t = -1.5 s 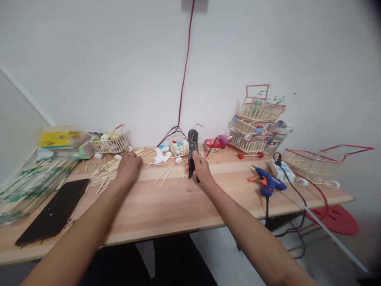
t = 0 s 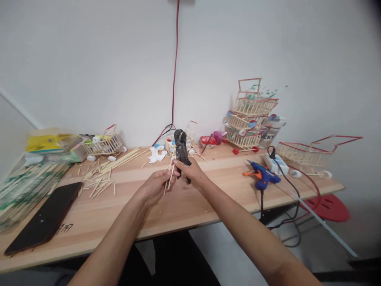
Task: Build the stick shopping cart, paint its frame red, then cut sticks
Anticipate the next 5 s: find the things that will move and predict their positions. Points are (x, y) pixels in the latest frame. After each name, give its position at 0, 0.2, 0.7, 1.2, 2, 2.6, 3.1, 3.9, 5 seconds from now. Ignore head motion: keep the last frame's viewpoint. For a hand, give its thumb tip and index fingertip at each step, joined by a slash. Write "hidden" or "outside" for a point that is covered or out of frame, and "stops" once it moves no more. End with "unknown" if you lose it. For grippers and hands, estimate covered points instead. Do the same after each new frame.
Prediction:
black hand cutter: (182, 151) (179, 151) (182, 147) (189, 146) (187, 148) (185, 149) (177, 152) (159, 178) (142, 185)
small bunch of wooden sticks: (170, 176) (174, 179) (175, 172) (179, 172) (176, 170) (175, 169) (170, 172) (114, 201) (101, 222)
left hand: (177, 171)/(178, 177) (179, 171)/(181, 177) (180, 176)/(182, 177) (178, 191)/(180, 190) (177, 189)/(178, 191) (178, 186)/(179, 186) (175, 175)/(173, 186) (124, 209)/(131, 215) (116, 221)/(121, 229)
right hand: (173, 161)/(175, 168) (172, 163)/(178, 169) (173, 161)/(178, 167) (177, 156)/(181, 158) (173, 157)/(176, 163) (172, 159)/(176, 166) (166, 165)/(173, 173) (157, 181)/(163, 192) (141, 194)/(162, 199)

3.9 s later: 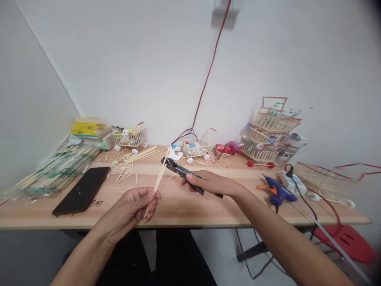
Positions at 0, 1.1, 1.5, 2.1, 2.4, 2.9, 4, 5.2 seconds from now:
black hand cutter: (183, 173) (168, 177) (155, 180) (150, 184) (150, 185) (154, 183) (212, 147) (211, 148)
small bunch of wooden sticks: (157, 183) (139, 200) (125, 203) (114, 215) (113, 217) (107, 218) (193, 168) (189, 172)
left hand: (158, 192)/(159, 200) (148, 202)/(148, 211) (138, 205)/(138, 214) (131, 210)/(134, 217) (132, 212)/(131, 221) (128, 210)/(132, 216) (183, 173)/(182, 177) (135, 159)/(137, 157)
right hand: (185, 175)/(184, 187) (168, 184)/(182, 193) (155, 185)/(175, 194) (150, 189)/(169, 196) (150, 190)/(169, 197) (155, 186)/(172, 194) (219, 145)/(202, 158) (217, 146)/(202, 158)

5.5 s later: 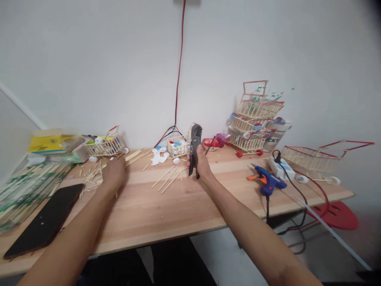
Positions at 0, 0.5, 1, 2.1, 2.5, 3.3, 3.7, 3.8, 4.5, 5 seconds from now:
black hand cutter: (195, 146) (194, 147) (194, 147) (181, 155) (195, 146) (188, 149) (191, 147) (196, 146) (204, 146) (204, 145)
small bunch of wooden sticks: (168, 178) (168, 178) (168, 178) (168, 178) (168, 178) (168, 178) (179, 167) (181, 167) (176, 173) (174, 172)
left hand: (124, 165)/(125, 166) (130, 165)/(128, 168) (147, 181)/(145, 186) (148, 158)/(146, 161) (161, 169)/(158, 173) (162, 172)/(164, 176) (171, 174)/(172, 179) (175, 176)/(173, 180) (160, 170)/(157, 168) (149, 165)/(153, 172)
right hand: (200, 144)/(188, 159) (199, 144)/(186, 160) (189, 149)/(181, 156) (173, 167)/(173, 170) (185, 153)/(183, 157) (180, 156)/(181, 162) (182, 154)/(185, 162) (184, 152)/(186, 160) (190, 147)/(192, 154) (190, 149)/(192, 156)

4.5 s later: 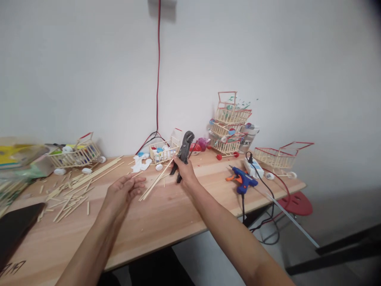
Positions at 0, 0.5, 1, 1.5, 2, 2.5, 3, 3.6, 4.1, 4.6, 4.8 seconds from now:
black hand cutter: (185, 152) (184, 151) (181, 153) (177, 154) (171, 156) (167, 156) (159, 162) (150, 174) (160, 165) (162, 143) (156, 145)
small bunch of wooden sticks: (156, 181) (154, 180) (152, 184) (152, 188) (146, 196) (147, 180) (146, 192) (149, 189) (148, 191) (140, 166) (133, 168)
left hand: (140, 179)/(137, 177) (127, 174)/(132, 182) (133, 178)/(134, 178) (141, 182)/(142, 183) (152, 184)/(151, 188) (153, 185)/(154, 188) (155, 182)/(156, 187) (152, 186)/(155, 192) (155, 185)/(158, 190) (145, 184)/(143, 175) (139, 184)/(139, 177)
right hand: (171, 153)/(174, 160) (171, 155)/(174, 161) (169, 157)/(172, 162) (165, 159)/(168, 164) (160, 162)/(162, 169) (157, 162)/(158, 170) (152, 171)/(156, 177) (153, 183)/(151, 182) (154, 172)/(159, 176) (149, 151)/(155, 159) (144, 152)/(151, 162)

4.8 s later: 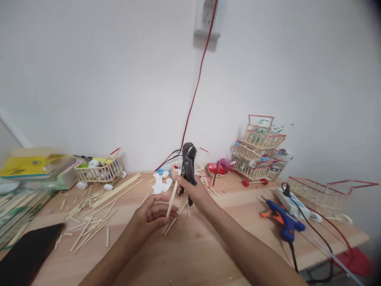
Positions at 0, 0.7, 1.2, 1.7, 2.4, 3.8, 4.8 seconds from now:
black hand cutter: (188, 167) (182, 178) (175, 181) (179, 183) (172, 192) (169, 193) (120, 231)
small bunch of wooden sticks: (172, 199) (168, 212) (162, 214) (143, 186) (152, 193) (153, 195) (100, 244)
left hand: (173, 216)/(169, 203) (170, 213)/(177, 212) (170, 203)/(171, 216) (146, 191)/(147, 200) (154, 197)/(154, 208) (142, 210)/(146, 214) (82, 271)/(90, 273)
right hand: (176, 175)/(180, 185) (171, 187)/(177, 198) (166, 194)/(171, 203) (173, 189)/(182, 202) (170, 199)/(179, 211) (167, 200)/(182, 211) (117, 249)/(144, 240)

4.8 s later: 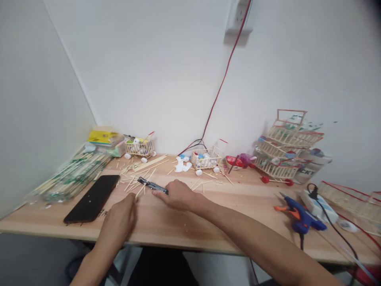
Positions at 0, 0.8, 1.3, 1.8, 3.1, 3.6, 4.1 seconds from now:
black hand cutter: (153, 186) (142, 189) (142, 190) (158, 179) (223, 162) (240, 161) hidden
small bunch of wooden sticks: (140, 191) (128, 194) (129, 196) (124, 206) (181, 184) (180, 169) (187, 176)
left hand: (131, 202)/(134, 206) (120, 203)/(121, 211) (121, 204)/(122, 212) (133, 200)/(133, 207) (189, 186)/(188, 188) (189, 175)/(187, 175) (194, 186)/(191, 185)
right hand: (152, 193)/(167, 198) (138, 195)/(156, 200) (139, 195)/(157, 200) (156, 182)/(170, 196) (227, 160)/(214, 172) (247, 158)/(227, 167) unknown

